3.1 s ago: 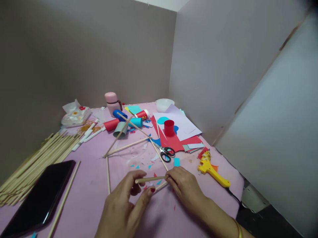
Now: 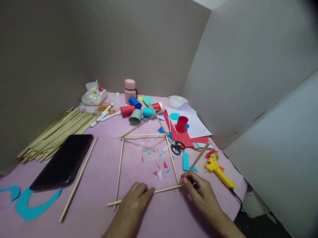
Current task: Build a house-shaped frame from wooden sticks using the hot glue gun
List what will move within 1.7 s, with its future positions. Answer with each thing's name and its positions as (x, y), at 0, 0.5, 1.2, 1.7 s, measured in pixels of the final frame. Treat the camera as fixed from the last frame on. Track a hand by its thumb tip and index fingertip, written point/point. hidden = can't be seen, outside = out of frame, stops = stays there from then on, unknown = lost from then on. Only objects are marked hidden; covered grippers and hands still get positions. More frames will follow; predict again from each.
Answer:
wooden stick: (195, 163) (205, 162) (196, 168) (183, 164)

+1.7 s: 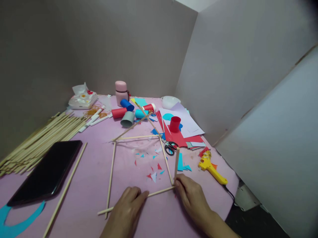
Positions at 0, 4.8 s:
wooden stick: (176, 165) (192, 160)
left hand: (141, 202)/(151, 193) (186, 177)/(181, 182)

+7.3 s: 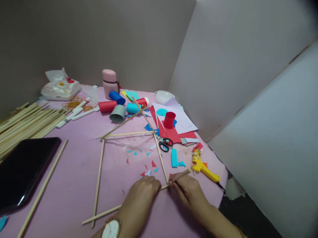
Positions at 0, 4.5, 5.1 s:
wooden stick: (180, 176) (170, 172) (170, 171)

